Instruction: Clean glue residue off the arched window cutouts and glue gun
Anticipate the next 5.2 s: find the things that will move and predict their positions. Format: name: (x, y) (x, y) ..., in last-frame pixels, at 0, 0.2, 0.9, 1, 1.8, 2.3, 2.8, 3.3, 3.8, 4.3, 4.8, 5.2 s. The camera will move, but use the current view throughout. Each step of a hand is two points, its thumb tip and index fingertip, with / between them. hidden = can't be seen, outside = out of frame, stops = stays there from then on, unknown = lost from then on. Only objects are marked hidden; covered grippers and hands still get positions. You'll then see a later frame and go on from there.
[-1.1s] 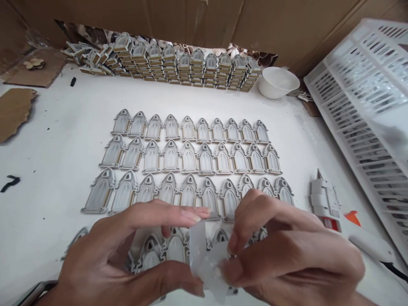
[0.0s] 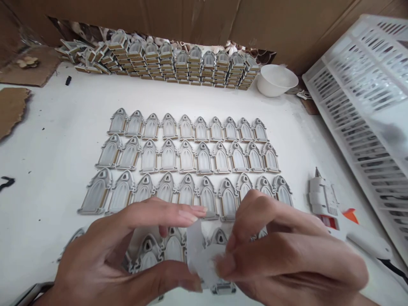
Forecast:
translucent plastic film piece: (194, 242) (194, 242) (192, 238) (192, 237) (198, 238) (198, 238) (194, 240) (196, 226) (206, 232) (205, 227) stops
translucent plastic scraper piece: (210, 263) (210, 263) (210, 265) (209, 268) (207, 257) (207, 261) (204, 254) (206, 235) (208, 245) (207, 243) (205, 240) (205, 240)
right hand: (223, 249)/(222, 271) (222, 248)/(222, 266) (213, 259)/(223, 273) (211, 269)/(227, 279) (216, 256)/(222, 264) (214, 260)/(221, 268) (207, 255)/(220, 259) (209, 241)/(214, 240) (221, 240)/(214, 248) (229, 243)/(214, 248) (228, 241)/(219, 250) (218, 245)/(216, 246)

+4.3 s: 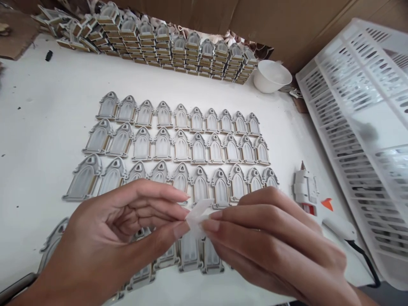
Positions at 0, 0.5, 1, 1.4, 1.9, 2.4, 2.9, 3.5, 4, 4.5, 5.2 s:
translucent plastic film piece: (198, 212) (196, 210) (197, 211) (198, 211) (198, 211) (199, 212) (200, 215) (201, 221) (199, 216) (201, 213) (200, 208)
left hand: (188, 221)/(175, 201) (185, 217)/(188, 213) (184, 222)/(190, 215) (184, 225)/(188, 218) (185, 226)/(186, 217) (187, 224)/(189, 217) (189, 223)/(199, 218) (187, 225)/(199, 225) (185, 222)/(194, 217) (188, 223)/(195, 217) (187, 238)/(181, 202)
right hand: (220, 227)/(206, 229) (219, 224)/(211, 230) (210, 227)/(208, 228) (211, 230)/(208, 230) (211, 229)/(208, 232) (208, 227)/(206, 228) (208, 229)/(204, 233) (174, 243)/(186, 226) (177, 236)/(187, 220) (210, 221)/(208, 233) (202, 214)/(210, 222)

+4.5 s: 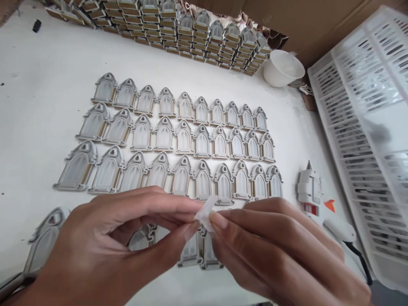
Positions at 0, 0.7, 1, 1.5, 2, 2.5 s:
translucent plastic film piece: (205, 209) (202, 204) (203, 203) (203, 196) (202, 199) (204, 199)
left hand: (189, 219)/(198, 213) (187, 233)/(181, 196) (176, 229)/(170, 183) (189, 215)/(189, 194) (179, 215)/(180, 195) (172, 217)/(174, 191)
right hand: (215, 220)/(212, 231) (205, 211)/(214, 220) (211, 205)/(208, 211) (207, 203)/(208, 207) (208, 201)/(207, 203) (211, 200)/(205, 208)

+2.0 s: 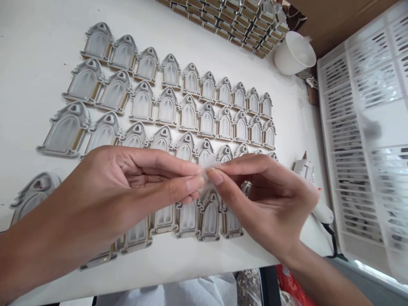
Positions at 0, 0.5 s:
left hand: (180, 189)/(181, 170) (171, 193)/(173, 168)

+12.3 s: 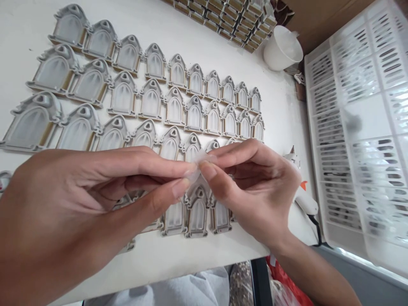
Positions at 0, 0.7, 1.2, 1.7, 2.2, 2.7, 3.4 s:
translucent plastic film piece: (196, 168) (196, 169) (191, 152) (191, 147) (190, 154) (187, 147) (192, 160)
right hand: (189, 171)/(211, 174) (192, 163)/(213, 173) (197, 156)/(211, 156) (191, 158)/(196, 154) (188, 162)/(192, 163) (216, 151)/(197, 143) (198, 160)/(195, 160)

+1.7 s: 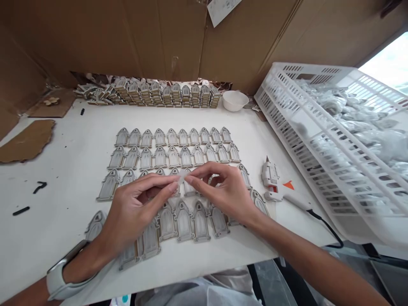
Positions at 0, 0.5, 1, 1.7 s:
right hand: (181, 181)/(186, 179) (181, 183)/(185, 185) (196, 175)/(184, 174) (189, 183)/(187, 183)

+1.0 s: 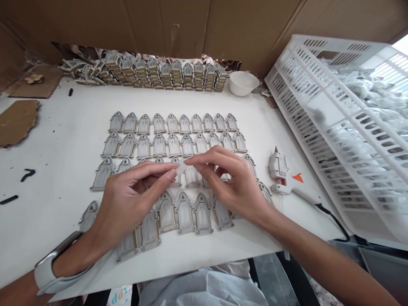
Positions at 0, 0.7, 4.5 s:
translucent plastic film piece: (181, 167) (185, 174) (181, 202)
left hand: (177, 174)/(180, 169) (176, 181)/(190, 172) (148, 218)/(171, 204)
right hand: (198, 166)/(185, 164) (190, 174)/(188, 174) (196, 184)/(185, 183)

